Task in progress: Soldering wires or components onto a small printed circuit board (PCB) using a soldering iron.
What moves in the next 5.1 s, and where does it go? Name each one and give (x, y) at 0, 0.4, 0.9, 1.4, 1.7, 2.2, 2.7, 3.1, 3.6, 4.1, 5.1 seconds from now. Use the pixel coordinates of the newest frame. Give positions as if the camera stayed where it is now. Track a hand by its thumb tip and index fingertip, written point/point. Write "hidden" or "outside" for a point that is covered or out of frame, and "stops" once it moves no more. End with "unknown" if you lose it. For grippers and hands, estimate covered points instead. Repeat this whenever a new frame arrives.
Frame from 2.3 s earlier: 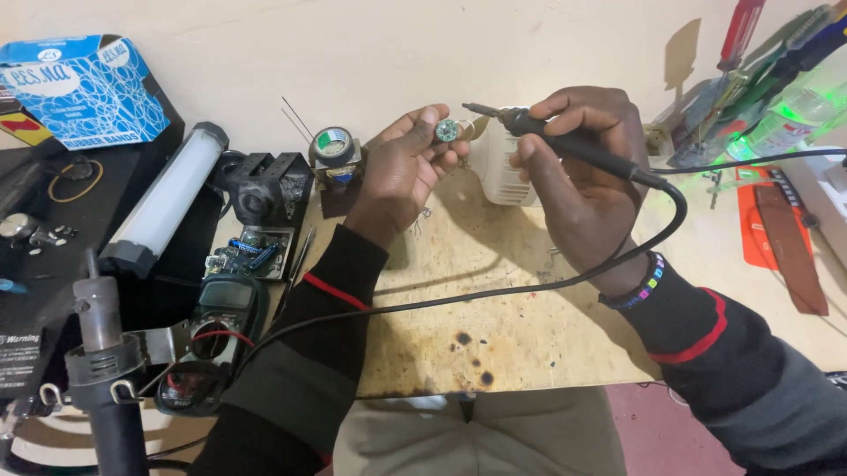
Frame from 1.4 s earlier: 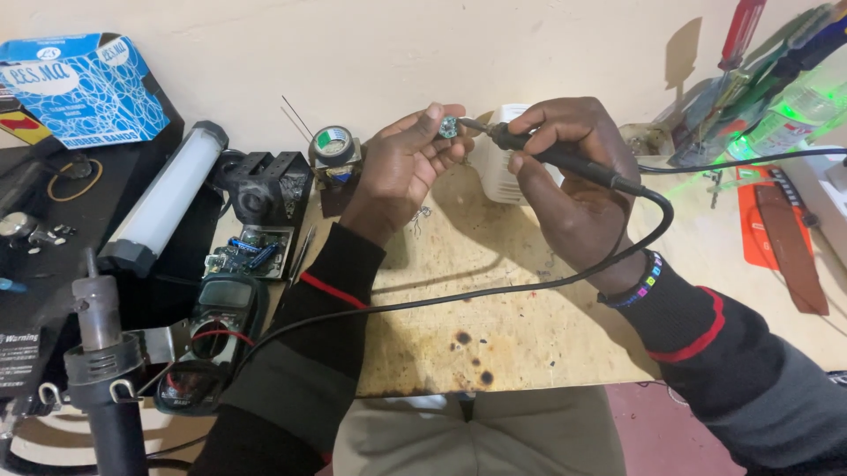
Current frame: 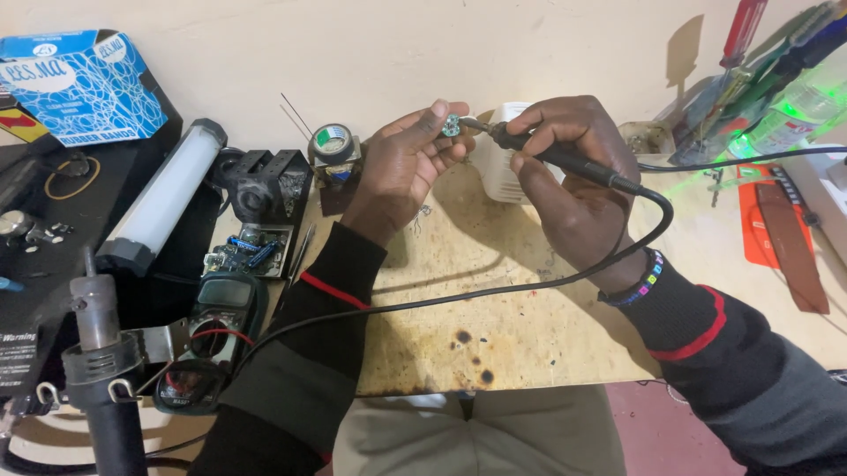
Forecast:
black soldering iron: (552, 153) (555, 152) (558, 153) (561, 153) (568, 151) (577, 141) (579, 140) (579, 142) stops
small round green circuit board: (450, 126) (453, 129) (454, 132) (456, 134) (458, 135) stops
left hand: (443, 105)/(467, 111) (445, 111)/(471, 108) (449, 113)/(474, 114) (451, 117)/(473, 115) (451, 121)/(473, 114) (450, 129)/(472, 117) stops
right hand: (521, 148)/(528, 151) (526, 153)/(537, 153) (528, 155)/(539, 156) (528, 156)/(542, 156) (532, 153)/(548, 155) (539, 152)/(565, 144) (545, 151)/(566, 141) (545, 154)/(570, 142) (548, 159)/(569, 146) (549, 163)/(567, 148) (545, 165)/(566, 158)

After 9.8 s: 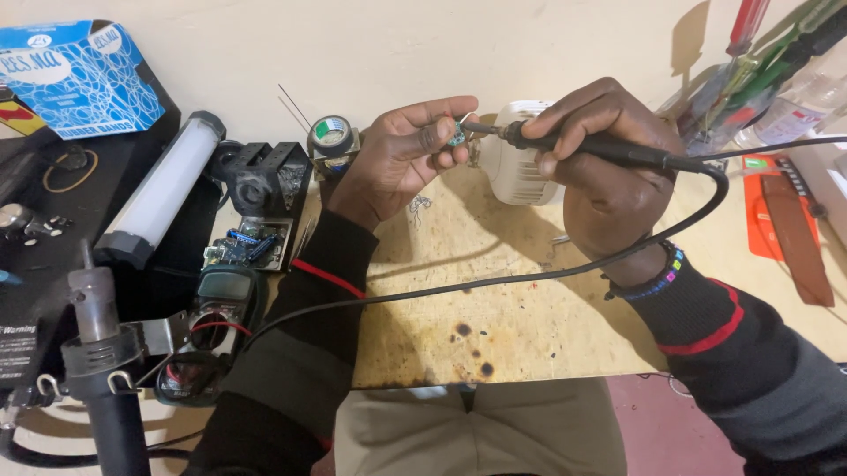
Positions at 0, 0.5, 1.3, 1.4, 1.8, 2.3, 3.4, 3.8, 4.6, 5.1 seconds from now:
black soldering iron: (573, 143) (572, 144) (570, 145) (571, 143) (573, 148) (572, 151) (574, 146) (575, 146) (574, 123) (393, 109)
left hand: (449, 127)/(473, 105) (448, 130)/(472, 106) (448, 131)/(471, 105) (447, 131)/(470, 107) (447, 132)/(472, 106) (448, 135)/(472, 105) (446, 131)/(474, 106) (445, 128)/(474, 109) (439, 116)/(462, 107) (428, 133)/(427, 158)
right hand: (541, 154)/(558, 155) (537, 156)/(558, 158) (541, 161)/(554, 157) (543, 152)/(556, 155) (535, 161)/(555, 161) (533, 159)/(553, 162) (535, 156)/(559, 160) (536, 156)/(556, 158) (543, 105)/(580, 97) (360, 120)/(364, 113)

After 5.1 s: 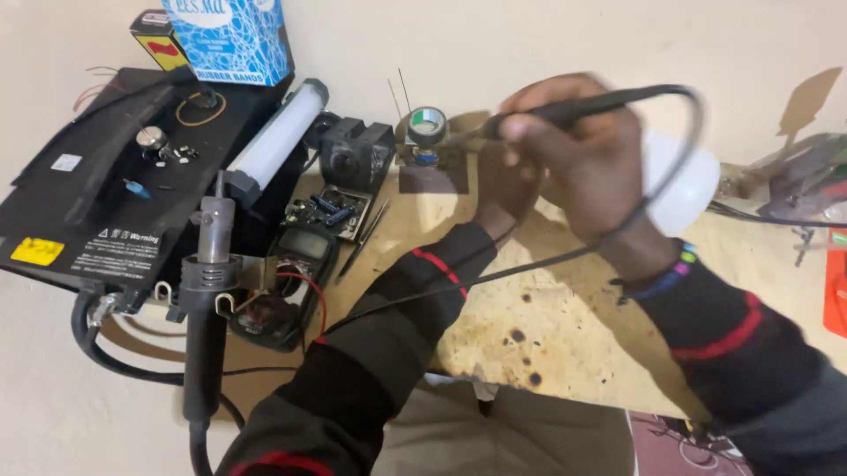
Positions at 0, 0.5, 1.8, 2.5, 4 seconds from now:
black soldering iron: (545, 116) (486, 123) (734, 170) (721, 175) (703, 170)
left hand: (534, 145)/(527, 169) (529, 139)/(527, 154) (580, 162)/(595, 139) (585, 172)/(599, 145) (588, 179)/(598, 142)
right hand: (509, 119)/(515, 113) (460, 140)/(461, 132) (704, 158)/(741, 160) (693, 161)/(723, 163) (678, 162)/(709, 161)

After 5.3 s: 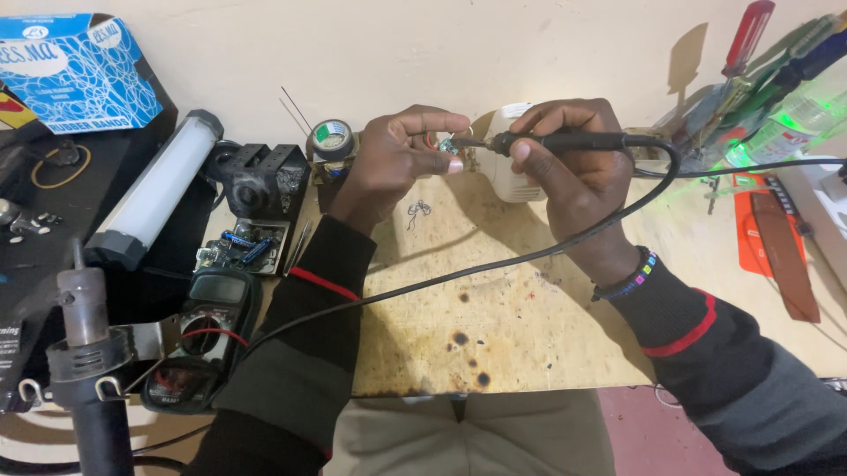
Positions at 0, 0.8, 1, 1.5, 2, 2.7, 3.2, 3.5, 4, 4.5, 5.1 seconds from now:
black soldering iron: (543, 143) (540, 149) (540, 150) (539, 153) (545, 153) (565, 156) (568, 155) (568, 149) (563, 158) (556, 159) (555, 163)
left hand: (463, 165)/(469, 128) (462, 163)/(469, 126) (460, 164)/(467, 126) (459, 163)/(469, 124) (461, 169)/(468, 117) (460, 177)/(467, 126) (457, 169)/(464, 112) (456, 156)/(458, 104) (457, 161)/(464, 137) (453, 166)/(459, 150) (452, 157)/(464, 131)
right hand: (519, 143)/(542, 131) (514, 149)/(536, 142) (514, 148)/(537, 143) (512, 151)/(532, 146) (517, 149)/(539, 146) (537, 146)/(563, 142) (538, 147)/(560, 143) (542, 145)/(573, 138) (541, 140)/(559, 134) (533, 144)/(541, 131) (524, 155)/(533, 151)

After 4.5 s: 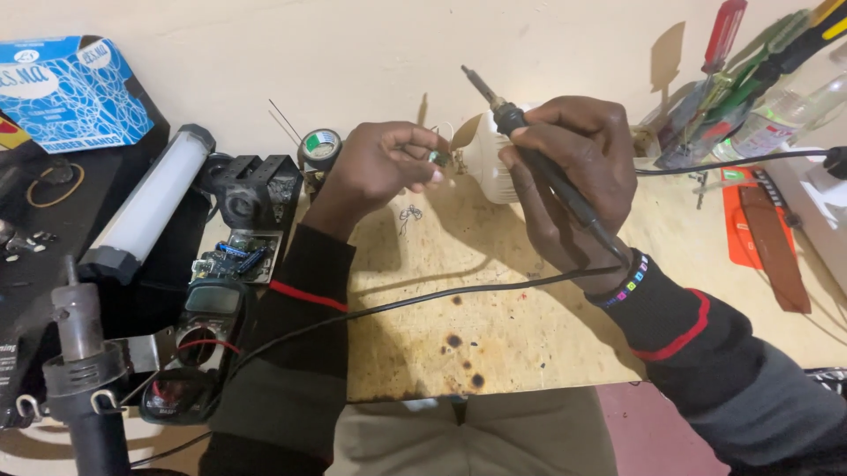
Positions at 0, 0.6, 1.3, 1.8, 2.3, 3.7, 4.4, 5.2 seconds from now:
small round green circuit board: (437, 157) (439, 146) (441, 143) stops
left hand: (441, 169)/(447, 153) (440, 161)/(451, 135) (443, 155)/(450, 130) (446, 156)/(449, 130) (447, 153)/(450, 130) (441, 142)/(446, 120) stops
right hand: (513, 146)/(520, 133) (507, 157)/(515, 153) (510, 157)/(513, 153) (503, 157)/(506, 154) (499, 158)/(502, 156) (498, 158)/(501, 157) (507, 171)/(495, 165) (501, 176)/(498, 173)

